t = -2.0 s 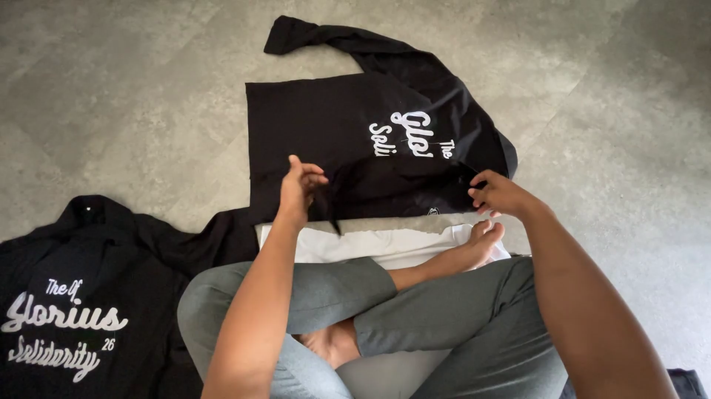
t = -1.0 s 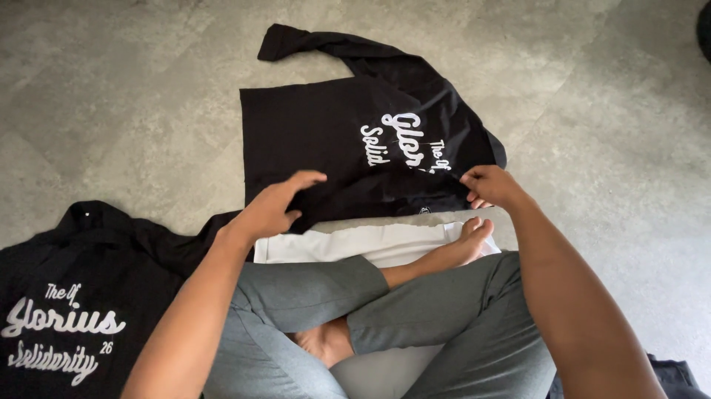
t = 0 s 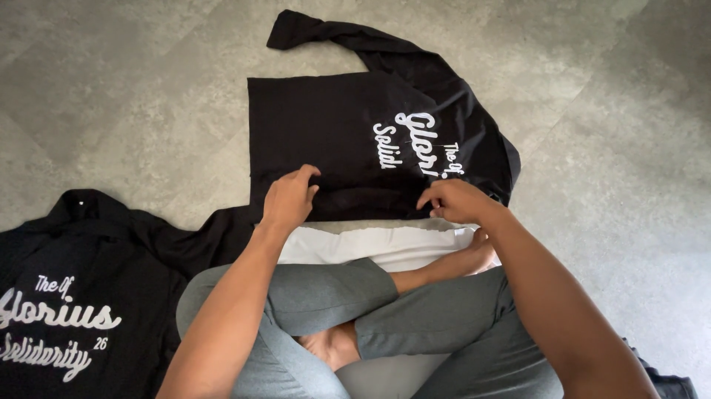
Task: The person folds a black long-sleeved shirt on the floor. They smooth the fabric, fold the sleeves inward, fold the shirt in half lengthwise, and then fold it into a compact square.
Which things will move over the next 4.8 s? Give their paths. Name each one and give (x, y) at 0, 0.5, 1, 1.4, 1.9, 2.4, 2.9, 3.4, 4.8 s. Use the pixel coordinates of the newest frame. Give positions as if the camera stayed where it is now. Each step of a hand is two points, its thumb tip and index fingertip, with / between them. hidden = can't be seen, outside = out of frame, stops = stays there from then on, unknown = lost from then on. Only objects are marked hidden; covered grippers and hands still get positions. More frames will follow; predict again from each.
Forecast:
black long-sleeved shirt with white lettering: (375, 144) (375, 143) (375, 143) (376, 145) (376, 144) (376, 142) (378, 143) (381, 143) (391, 138)
left hand: (314, 189)/(316, 175) (312, 191)/(300, 171) (298, 203)/(278, 179) (281, 199)/(268, 183) (275, 179)/(272, 170) (265, 175)/(274, 167) (269, 189)/(264, 180) (277, 191)/(263, 179) (433, 167)/(420, 160)
right hand: (431, 216)/(420, 208) (419, 233)/(404, 218) (414, 240)/(394, 221) (437, 201)/(429, 193) (463, 198)/(471, 178) (475, 189)/(475, 187) (472, 189)/(473, 183) (462, 187)/(462, 180) (488, 193)/(486, 183)

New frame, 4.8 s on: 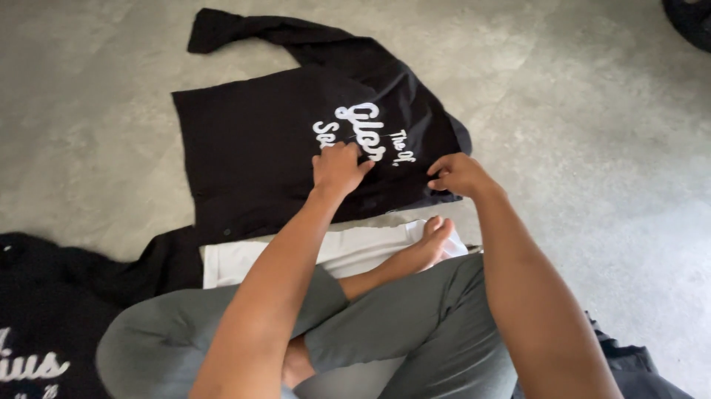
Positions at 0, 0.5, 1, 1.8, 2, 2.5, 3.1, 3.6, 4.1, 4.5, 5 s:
black long-sleeved shirt with white lettering: (322, 139) (320, 139) (327, 139) (317, 142) (311, 144) (311, 145) (309, 141) (307, 140) (314, 141) (316, 143) (314, 149)
left hand: (369, 164)/(358, 157) (353, 142)/(346, 145) (342, 170)/(323, 143) (216, 224)/(184, 197) (231, 218)/(195, 185) (217, 217)/(199, 202) (214, 212)/(204, 204) (210, 206)/(202, 200) (211, 219)/(187, 217) (214, 221)/(190, 226) (218, 226)/(193, 237)
right hand: (431, 183)/(429, 173) (437, 178)/(436, 173) (439, 179)/(437, 173) (431, 180)/(434, 168) (426, 179)/(427, 171) (418, 182)/(418, 168) (350, 190)/(343, 173) (362, 183)/(352, 144) (408, 178)/(411, 167) (432, 167)/(434, 163) (444, 182)/(472, 169)

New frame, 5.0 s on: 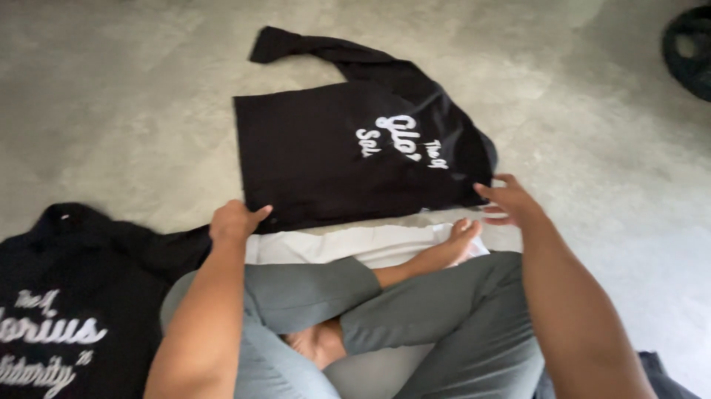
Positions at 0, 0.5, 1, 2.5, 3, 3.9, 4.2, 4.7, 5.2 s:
black long-sleeved shirt with white lettering: (362, 146) (364, 145) (364, 151) (368, 177) (363, 169) (359, 167) (359, 166) (359, 166) (366, 193)
left hand: (267, 208)/(241, 217) (273, 217)/(241, 222) (270, 211)/(254, 218) (268, 201)/(229, 187) (256, 153)/(228, 139) (233, 123)/(235, 115) (231, 119)/(233, 114) (236, 122)/(230, 122) (233, 191)/(236, 180)
right hand: (476, 184)/(499, 177) (463, 183)/(503, 172) (480, 175)/(519, 173) (491, 183)/(519, 176) (465, 132)/(467, 120) (449, 104)/(454, 104) (439, 101)/(443, 100) (439, 97)/(444, 99) (464, 152)/(468, 145)

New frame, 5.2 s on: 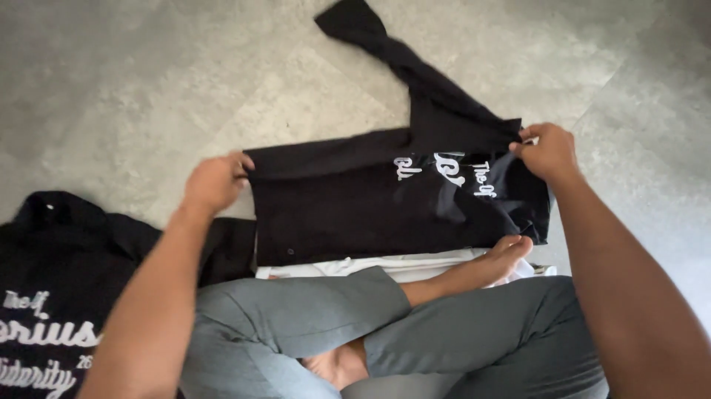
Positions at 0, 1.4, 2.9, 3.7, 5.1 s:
black long-sleeved shirt with white lettering: (398, 191) (401, 197) (407, 203) (408, 209) (397, 207)
left hand: (245, 183)/(248, 169) (245, 198)/(253, 171) (289, 196)/(282, 166) (290, 192)/(282, 164) (290, 206)/(296, 188)
right hand: (515, 146)/(521, 137) (524, 168)/(526, 173) (479, 202)/(492, 182) (436, 251)/(435, 240) (503, 194)/(490, 183)

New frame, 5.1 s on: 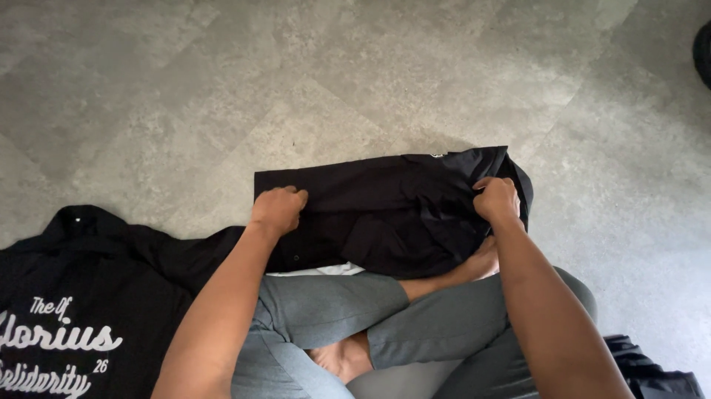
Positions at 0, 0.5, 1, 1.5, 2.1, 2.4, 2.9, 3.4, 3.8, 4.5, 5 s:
left hand: (295, 215)/(300, 199) (306, 194)/(292, 167) (288, 189)/(277, 164) (265, 177)/(261, 173) (261, 174)/(256, 177) (263, 175)/(256, 177) (399, 184)/(392, 150) (433, 196)/(419, 163) (442, 177)/(433, 156) (443, 187)/(431, 161) (441, 189)/(432, 159)
right hand: (484, 199)/(472, 191) (415, 175)/(426, 145) (413, 187)/(426, 160) (414, 190)/(422, 161) (413, 190)/(425, 159) (411, 189)/(425, 159) (411, 189)/(424, 159) (416, 192)/(427, 159) (423, 197)/(446, 167) (482, 156)/(492, 143) (451, 157)/(463, 142)

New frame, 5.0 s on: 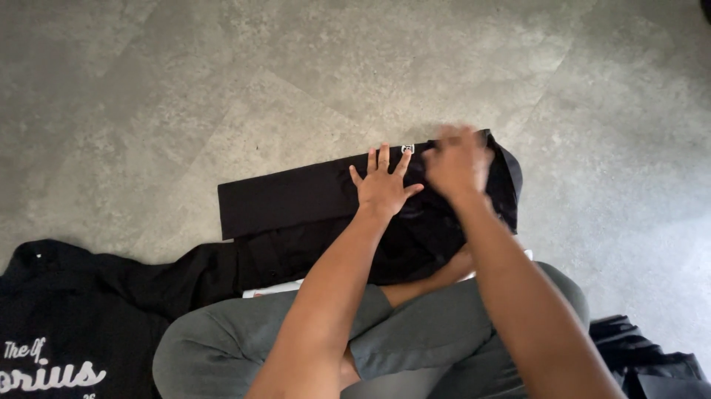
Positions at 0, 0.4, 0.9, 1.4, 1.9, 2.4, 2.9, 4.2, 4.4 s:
black long-sleeved shirt with white lettering: (372, 216) (370, 216) (368, 215) (368, 215) (371, 209) (386, 200) (384, 213) stops
left hand: (418, 185)/(407, 152) (402, 186)/(405, 155) (419, 184)/(403, 153) (406, 187)/(398, 149) (308, 201)/(297, 172) (227, 238)/(204, 216) (335, 280)/(351, 229) (342, 228)/(347, 222) (300, 200)/(303, 194)
right hand: (426, 149)/(439, 130) (398, 171)/(423, 151) (436, 146)/(465, 135) (390, 164)/(405, 143) (378, 184)/(393, 148) (462, 184)/(473, 160) (470, 227)/(476, 183) (442, 198)/(446, 195) (458, 179)/(462, 176)

